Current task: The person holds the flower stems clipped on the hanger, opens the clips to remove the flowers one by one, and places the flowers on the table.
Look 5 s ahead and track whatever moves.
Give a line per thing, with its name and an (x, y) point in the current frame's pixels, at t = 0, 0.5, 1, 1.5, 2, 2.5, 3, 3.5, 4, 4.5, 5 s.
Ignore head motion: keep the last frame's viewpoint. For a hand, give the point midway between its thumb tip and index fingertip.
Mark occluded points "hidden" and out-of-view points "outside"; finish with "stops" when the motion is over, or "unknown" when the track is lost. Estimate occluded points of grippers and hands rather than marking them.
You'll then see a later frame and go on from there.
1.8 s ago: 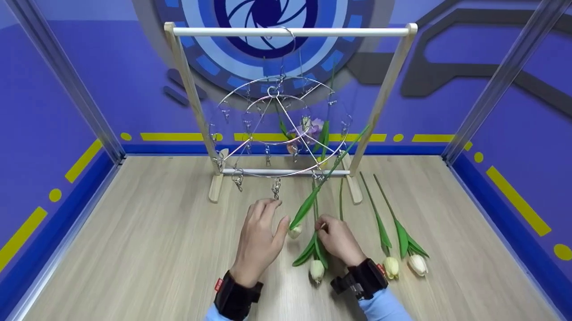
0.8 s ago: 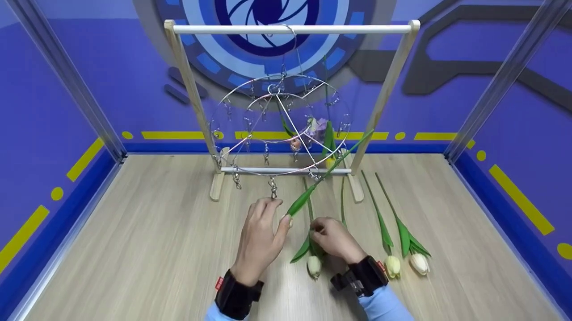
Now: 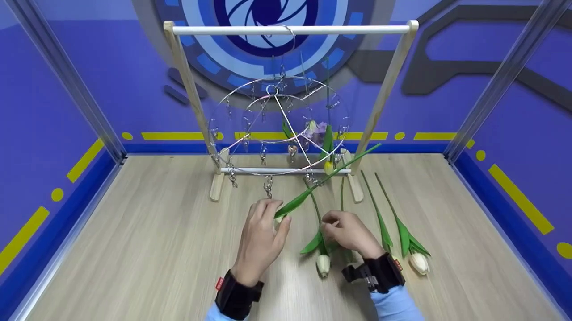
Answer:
white tulip: (308, 191) (308, 191) (308, 191) (308, 191) (314, 191) (315, 199) (314, 200) (315, 201) (303, 199) (297, 199) (298, 200)
left hand: (289, 212) (291, 213) (298, 211) (304, 206) (313, 203) (316, 204) (315, 203) (318, 208) (311, 205) (304, 200) (304, 202)
right hand: (325, 227) (328, 218) (325, 211) (316, 206) (316, 202) (315, 207) (314, 210) (313, 213) (315, 203) (305, 185) (305, 187)

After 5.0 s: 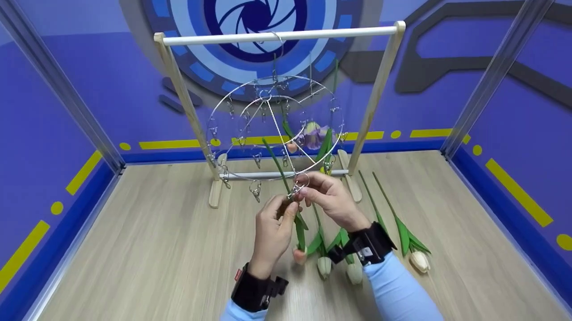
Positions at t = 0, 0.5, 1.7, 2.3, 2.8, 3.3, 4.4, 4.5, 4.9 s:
left hand: (301, 205) (304, 214) (302, 216) (301, 217) (300, 218) (300, 218) (297, 218) (297, 219) (295, 224)
right hand: (302, 190) (304, 187) (305, 188) (308, 188) (310, 185) (311, 180) (322, 184) (323, 185) (331, 190)

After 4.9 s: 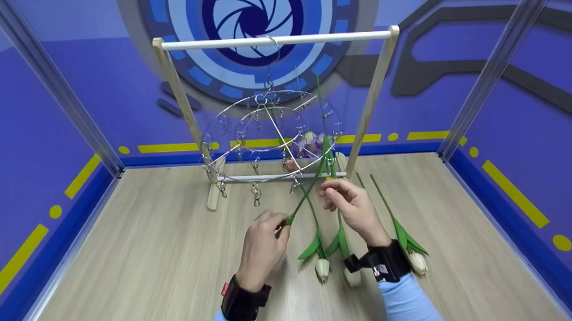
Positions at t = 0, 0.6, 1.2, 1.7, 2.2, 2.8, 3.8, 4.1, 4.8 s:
white tulip: (294, 213) (289, 212) (281, 210) (282, 217) (280, 222) (278, 230) (280, 234) stops
left hand: (293, 226) (292, 228) (291, 228) (293, 235) (289, 228) (288, 229) (288, 238) stops
right hand: (328, 192) (331, 209) (326, 209) (326, 211) (324, 211) (321, 214) (314, 222) (313, 224) (308, 230)

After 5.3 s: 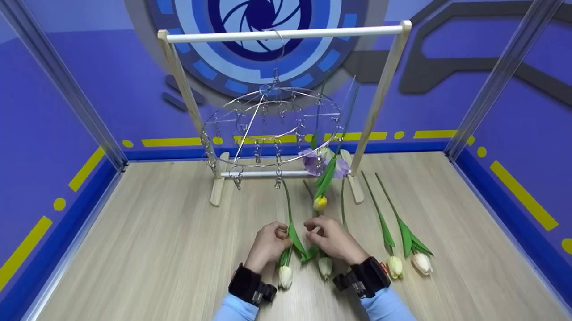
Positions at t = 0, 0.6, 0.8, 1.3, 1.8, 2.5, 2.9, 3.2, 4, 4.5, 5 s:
white tulip: (292, 237) (295, 239) (299, 247) stops
left hand: (294, 238) (292, 237) (292, 236) (295, 229) (300, 224) (306, 220) (313, 214) (317, 205) (332, 184) (329, 179) (331, 178)
right hand: (309, 233) (310, 234) (311, 233) (316, 228) (325, 217) (338, 200) (342, 187) (342, 178) (344, 154) (340, 149) (338, 147)

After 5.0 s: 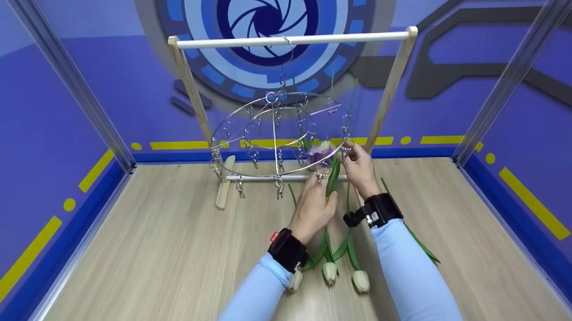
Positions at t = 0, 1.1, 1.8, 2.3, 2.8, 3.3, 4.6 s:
yellow tulip: (336, 167) (330, 176) (321, 193) (315, 194) (310, 192) (302, 196) (293, 195)
left hand: (336, 183) (324, 188) (311, 199) (319, 206) (319, 203) (312, 203) (299, 191)
right hand: (343, 152) (333, 177) (326, 189) (321, 195) (313, 200) (317, 196) (302, 175)

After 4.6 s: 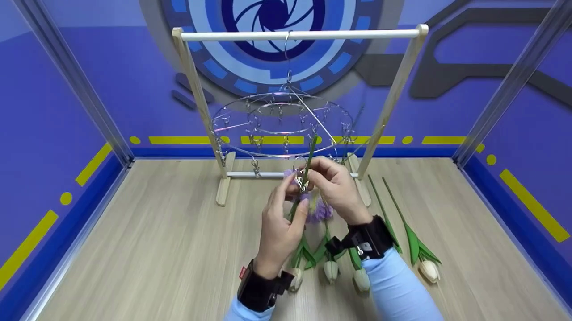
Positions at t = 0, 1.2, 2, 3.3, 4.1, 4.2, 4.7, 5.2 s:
left hand: (303, 189) (294, 186) (300, 197) (304, 204) (302, 206) (302, 206) (302, 208) (299, 210)

